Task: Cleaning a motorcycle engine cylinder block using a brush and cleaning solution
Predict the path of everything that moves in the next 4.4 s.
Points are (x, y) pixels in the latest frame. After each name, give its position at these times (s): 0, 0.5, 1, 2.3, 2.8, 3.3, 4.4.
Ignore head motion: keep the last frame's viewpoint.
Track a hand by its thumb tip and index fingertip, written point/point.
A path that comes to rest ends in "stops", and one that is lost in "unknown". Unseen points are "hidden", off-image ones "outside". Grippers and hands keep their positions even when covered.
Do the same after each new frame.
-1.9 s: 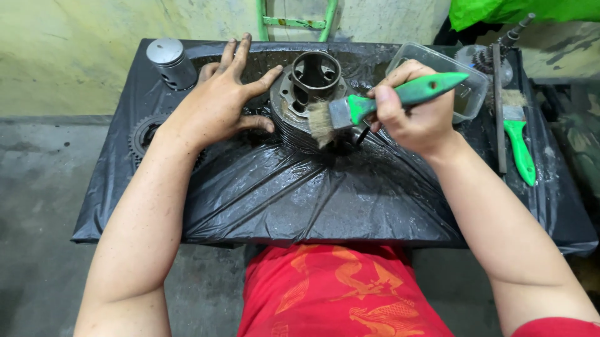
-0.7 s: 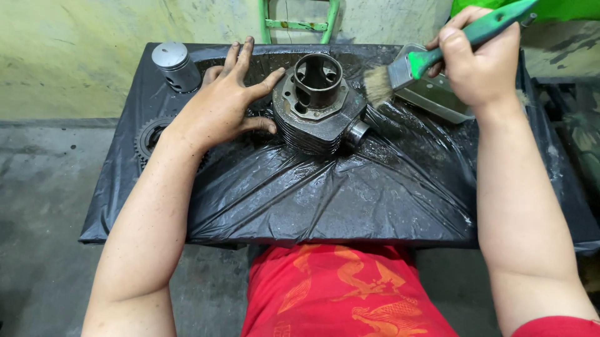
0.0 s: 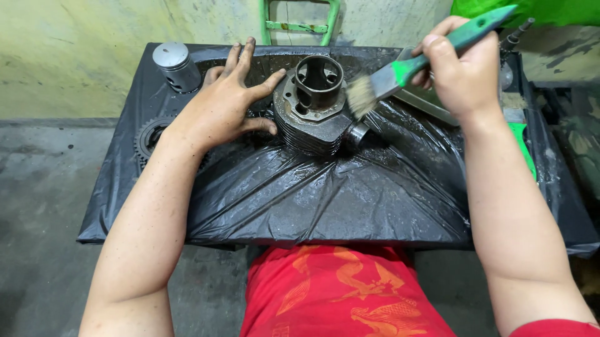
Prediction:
green-handled paintbrush with dark stained grip: (424, 60) (419, 49) (410, 83) (412, 75) (395, 102) (352, 153) (393, 129)
right hand: (427, 37)/(424, 51) (424, 25)/(424, 42) (410, 61)/(415, 74) (402, 52)/(425, 71) (390, 85)/(411, 104) (340, 145)/(375, 160) (385, 118)/(404, 127)

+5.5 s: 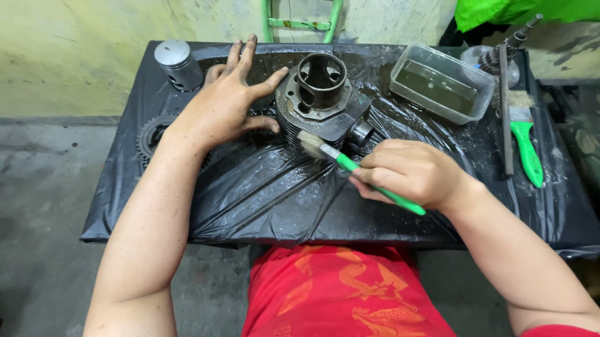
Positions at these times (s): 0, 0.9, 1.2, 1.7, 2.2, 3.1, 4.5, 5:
green-handled paintbrush with dark stained grip: (356, 169) (436, 110) (435, 111) (425, 125) (350, 160) (345, 112) (427, 60) (440, 49)
right hand: (353, 179)/(361, 174) (437, 111)/(440, 105) (435, 120)/(444, 107) (427, 134)/(427, 117) (336, 182)/(349, 158) (339, 124)/(338, 116) (427, 65)/(429, 58) (444, 41)/(441, 37)

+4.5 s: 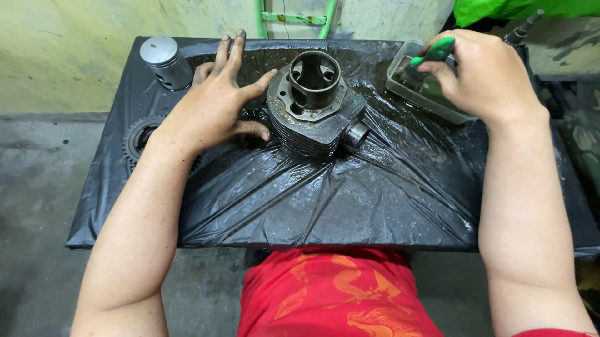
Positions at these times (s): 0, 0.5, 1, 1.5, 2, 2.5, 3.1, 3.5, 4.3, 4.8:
green-handled paintbrush with dark stained grip: (427, 59) (439, 48) (444, 46) (447, 48) (403, 86) (359, 142) (398, 111) (399, 106) (337, 139) (330, 133)
right hand: (427, 64)/(428, 57) (443, 39)/(441, 34) (443, 29)/(466, 36) (450, 19)/(481, 40) (404, 74)/(416, 73) (351, 149)/(360, 138) (392, 98)/(406, 99) (395, 88)/(411, 93) (322, 152)/(338, 136) (325, 152)/(329, 133)

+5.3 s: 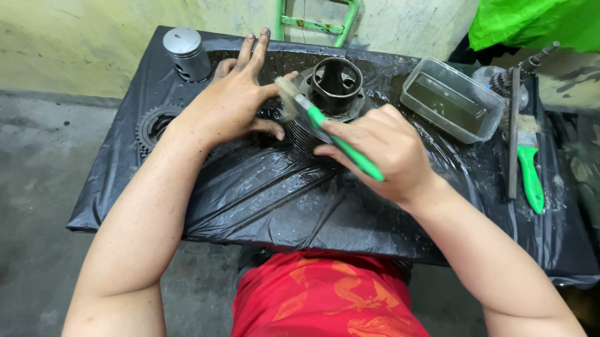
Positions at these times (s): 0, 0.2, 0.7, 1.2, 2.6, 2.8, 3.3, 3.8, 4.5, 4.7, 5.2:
green-handled paintbrush with dark stained grip: (327, 127) (336, 124) (452, 83) (441, 87) (420, 118) (420, 125) (344, 187) (369, 179) (452, 83) (422, 116) (420, 117)
right hand: (317, 150)/(325, 124) (330, 145)/(332, 122) (450, 66)/(456, 75) (436, 69)/(442, 78) (413, 111)/(410, 112) (416, 116)/(415, 116) (332, 191)/(359, 195) (355, 188)/(366, 183) (453, 57)/(463, 73) (417, 95)/(433, 110) (416, 101)/(436, 115)

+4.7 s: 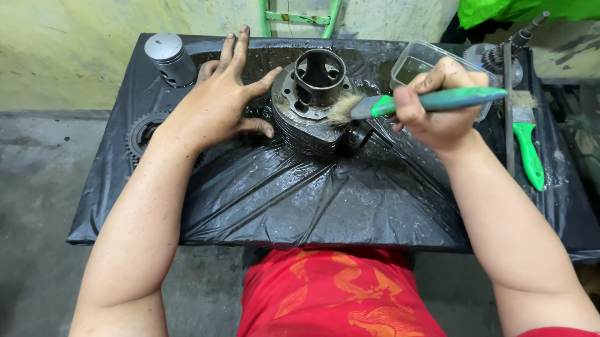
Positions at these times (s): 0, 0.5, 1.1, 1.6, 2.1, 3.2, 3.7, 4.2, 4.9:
green-handled paintbrush with dark stained grip: (408, 103) (407, 104) (441, 50) (432, 53) (446, 47) (451, 53) (453, 43) (461, 38) (422, 88)
right hand: (400, 82)/(419, 96) (401, 88)/(423, 101) (431, 47)/(459, 38) (428, 50)/(461, 51) (457, 21)/(480, 35) (445, 23)/(482, 40) (447, 17)/(481, 34) (459, 13)/(486, 23) (431, 62)/(446, 76)

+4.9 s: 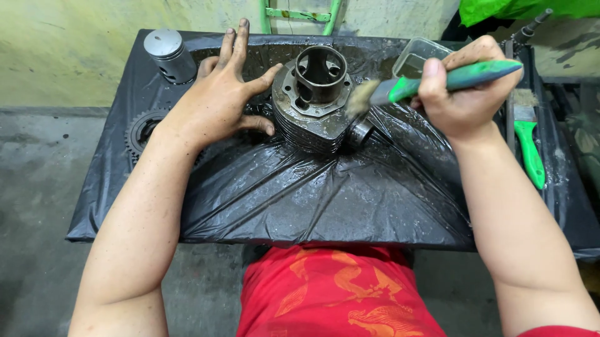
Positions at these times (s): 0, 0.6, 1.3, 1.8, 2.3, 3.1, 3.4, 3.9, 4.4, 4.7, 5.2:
green-handled paintbrush with dark stained grip: (424, 84) (395, 132) (356, 178) (348, 161) (415, 96) (418, 86) (365, 150) (387, 139) (410, 106) (373, 149) (378, 137)
right hand: (432, 58)/(448, 73) (385, 124)/(407, 134) (349, 198)/(351, 180) (343, 173)/(344, 161) (417, 68)/(406, 86) (419, 60)/(430, 88) (352, 169)/(349, 144) (386, 129)/(380, 136) (412, 87)/(414, 107) (363, 149)/(360, 147) (357, 153)/(372, 141)

